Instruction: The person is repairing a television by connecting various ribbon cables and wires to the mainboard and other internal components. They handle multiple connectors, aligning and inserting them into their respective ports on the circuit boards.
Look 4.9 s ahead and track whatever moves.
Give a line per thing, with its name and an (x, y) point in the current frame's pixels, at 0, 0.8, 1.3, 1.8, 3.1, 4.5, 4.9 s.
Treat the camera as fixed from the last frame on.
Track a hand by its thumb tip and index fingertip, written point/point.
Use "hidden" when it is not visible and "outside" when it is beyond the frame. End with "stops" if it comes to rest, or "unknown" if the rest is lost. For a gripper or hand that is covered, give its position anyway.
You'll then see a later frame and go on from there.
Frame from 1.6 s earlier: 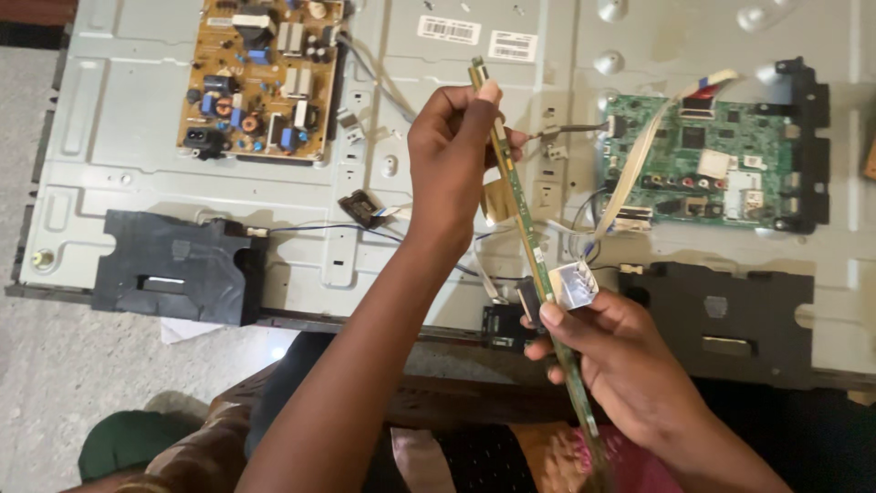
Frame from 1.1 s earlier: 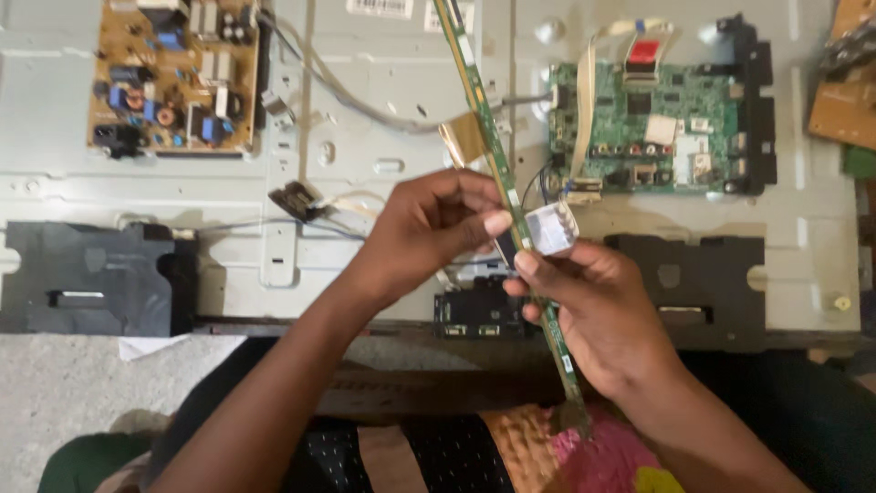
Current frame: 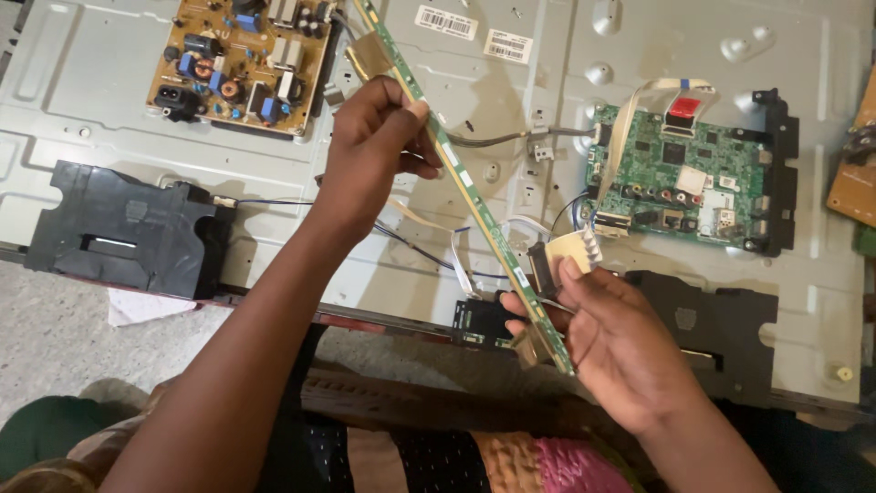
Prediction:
long narrow green circuit strip: (452, 164) (454, 168) (406, 118) (454, 101) (463, 64) (455, 16) (461, 17)
white flat ribbon cable: (615, 148) (598, 157) (621, 138) (620, 148) (657, 126) (785, 111) (781, 102)
left hand: (417, 103)/(417, 117) (426, 88)/(402, 60) (406, 104)/(391, 70) (459, 112)/(448, 60) (444, 59)/outside (461, 58)/outside (465, 69)/outside
right hand: (573, 267)/(546, 267) (547, 279)/(527, 288) (545, 275)/(519, 282) (565, 286)/(578, 286) (650, 235)/(645, 246) (765, 210)/(730, 226) (745, 208)/(711, 217)

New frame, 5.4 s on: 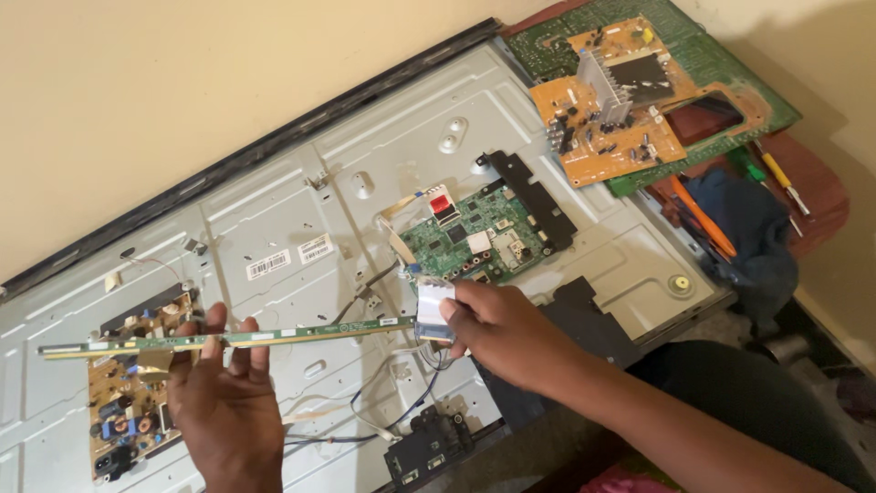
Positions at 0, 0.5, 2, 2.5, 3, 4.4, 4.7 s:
long narrow green circuit strip: (239, 340) (210, 341) (285, 336) (570, 74) (498, 124) stops
white flat ribbon cable: (398, 244) (401, 246) (413, 265) (441, 329) (385, 298) (387, 281) (385, 285)
left hand: (204, 346)/(187, 330) (221, 339)/(198, 326) (194, 354)/(197, 346) (422, 46)/(411, 68) (404, 356)/(414, 347) (407, 373)/(389, 350) (403, 370)/(380, 339)
right hand: (445, 310)/(451, 324) (448, 314)/(450, 320) (498, 303)/(498, 298) (470, 351)/(475, 347) (428, 382)/(430, 366) (428, 354)/(414, 352) (418, 345)/(407, 345)

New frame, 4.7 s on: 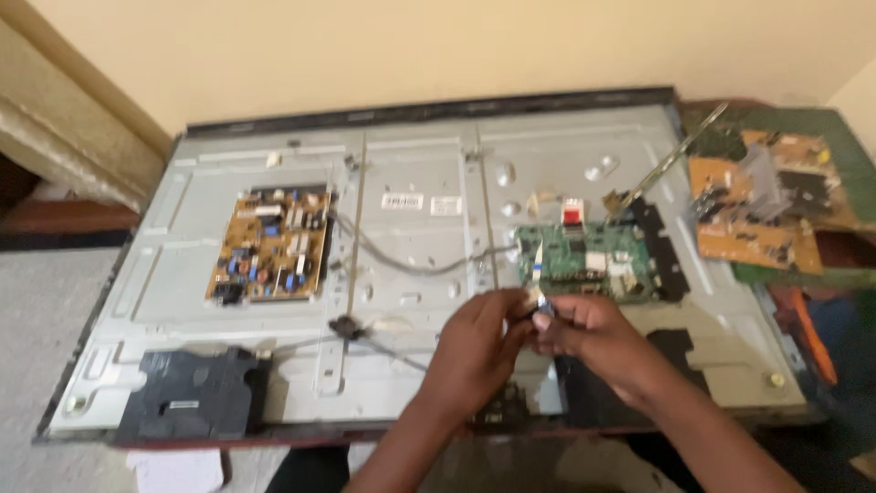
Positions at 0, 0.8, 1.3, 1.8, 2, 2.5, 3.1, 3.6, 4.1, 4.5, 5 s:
white flat ribbon cable: (538, 255) (541, 256) (541, 266) (535, 275) (535, 271) (545, 232) (623, 247) (602, 234) (615, 234) (602, 253) (607, 247)
left hand: (530, 327)/(523, 293) (477, 441)/(466, 377) (468, 439)/(456, 392) (474, 442)/(449, 380) (474, 443)/(459, 373) (502, 337)/(495, 312) (645, 409)/(597, 343) (648, 426)/(615, 342) (610, 363)/(569, 308) (594, 427)/(558, 320) (591, 419)/(557, 328)
right hand: (539, 317)/(522, 315) (532, 330)/(528, 329) (526, 362)/(516, 352) (475, 384)/(469, 375) (480, 385)/(475, 376) (577, 280)/(565, 279) (664, 307)/(650, 283) (663, 307)/(648, 278) (673, 296)/(653, 275) (673, 303)/(674, 301) (673, 312)/(688, 318)

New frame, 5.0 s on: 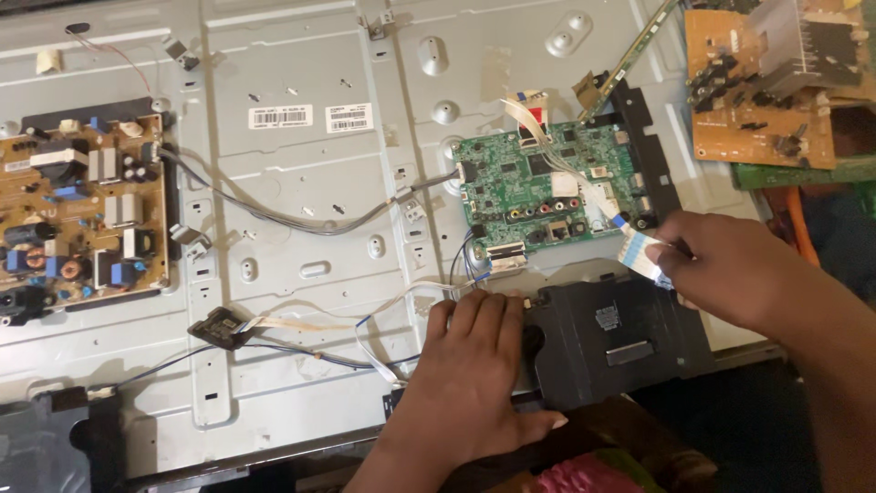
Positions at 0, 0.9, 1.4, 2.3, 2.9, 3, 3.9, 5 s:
white flat ribbon cable: (568, 167) (570, 168) (569, 172) (561, 159) (538, 164) (532, 172) (603, 188) (598, 191)
left hand: (557, 424)/(510, 303) (555, 422)/(512, 304) (559, 423)/(512, 302) (579, 442)/(518, 288) (583, 427)/(527, 293) (594, 421)/(537, 292) (602, 423)/(562, 292) (574, 383)/(542, 295)
right hand: (651, 256)/(667, 258) (658, 255)/(667, 251) (661, 255)/(669, 244) (648, 223)/(644, 229) (633, 211)/(629, 216) (624, 213)/(623, 217) (658, 342)/(664, 323) (652, 360)/(656, 312)

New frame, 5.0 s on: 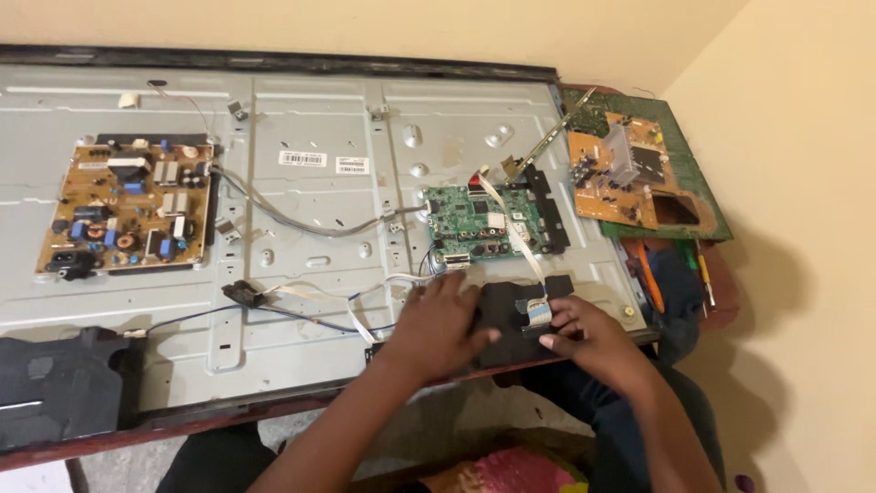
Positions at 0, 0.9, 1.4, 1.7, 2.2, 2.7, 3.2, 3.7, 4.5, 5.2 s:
long narrow green circuit strip: (554, 133) (554, 133) (554, 133) (554, 133) (554, 133) (554, 133) (609, 130) (622, 131) (639, 131) (639, 131)
white flat ribbon cable: (515, 233) (505, 238) (483, 221) (383, 138) stops
orange circuit board with silver heatsink: (620, 171) (620, 171) (620, 171) (620, 171) (620, 171) (620, 171) (620, 171) (620, 171) (643, 162) (649, 165)
left hand: (492, 338)/(475, 282) (522, 338)/(514, 332) (486, 308)/(483, 300) (128, 177)/(146, 152) (344, 203)/(336, 187) (356, 206)/(344, 190) (360, 218)/(349, 201) (369, 227)/(357, 205) (377, 233)/(371, 203) (378, 238)/(372, 203)
right hand: (545, 341)/(548, 311) (535, 335)/(548, 329) (548, 298)/(541, 293) (540, 286)/(530, 284) (504, 218)/(488, 188) (504, 227)/(491, 198) (604, 181)/(608, 188) (615, 192)/(666, 164) (597, 208)/(649, 186) (604, 216)/(651, 200)

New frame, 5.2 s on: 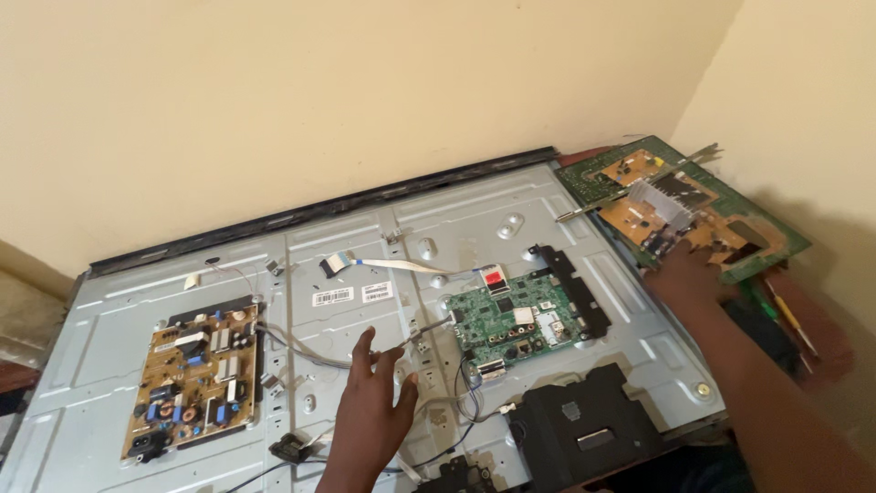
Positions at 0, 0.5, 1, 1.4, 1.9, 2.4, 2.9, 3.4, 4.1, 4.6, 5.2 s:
long narrow green circuit strip: (641, 183) (668, 190) (630, 185) (659, 199) (716, 227) stops
white flat ribbon cable: (400, 264) (400, 264) (400, 264) (400, 264) (400, 264) (400, 264) (400, 264) (400, 264) (400, 264) (407, 270) (410, 286)
left hand: (414, 381)/(400, 346) (403, 393)/(393, 362) (393, 387)/(382, 362) (400, 382)/(388, 361) (405, 408)/(395, 371) (411, 406)/(396, 374) (474, 404)/(476, 376) (475, 385)/(469, 380) (441, 363)/(442, 349) (471, 408)/(475, 394) (484, 423)/(492, 415)
right hand: (644, 274)/(686, 243) (580, 228)/(586, 212) (609, 234)/(619, 230) (768, 247)/(775, 240) (557, 292)/(534, 273) (535, 328)/(499, 297) (514, 308)/(494, 293) (525, 308)/(506, 293) (522, 293)/(510, 278) (501, 279)/(502, 253) (494, 270)/(506, 256)

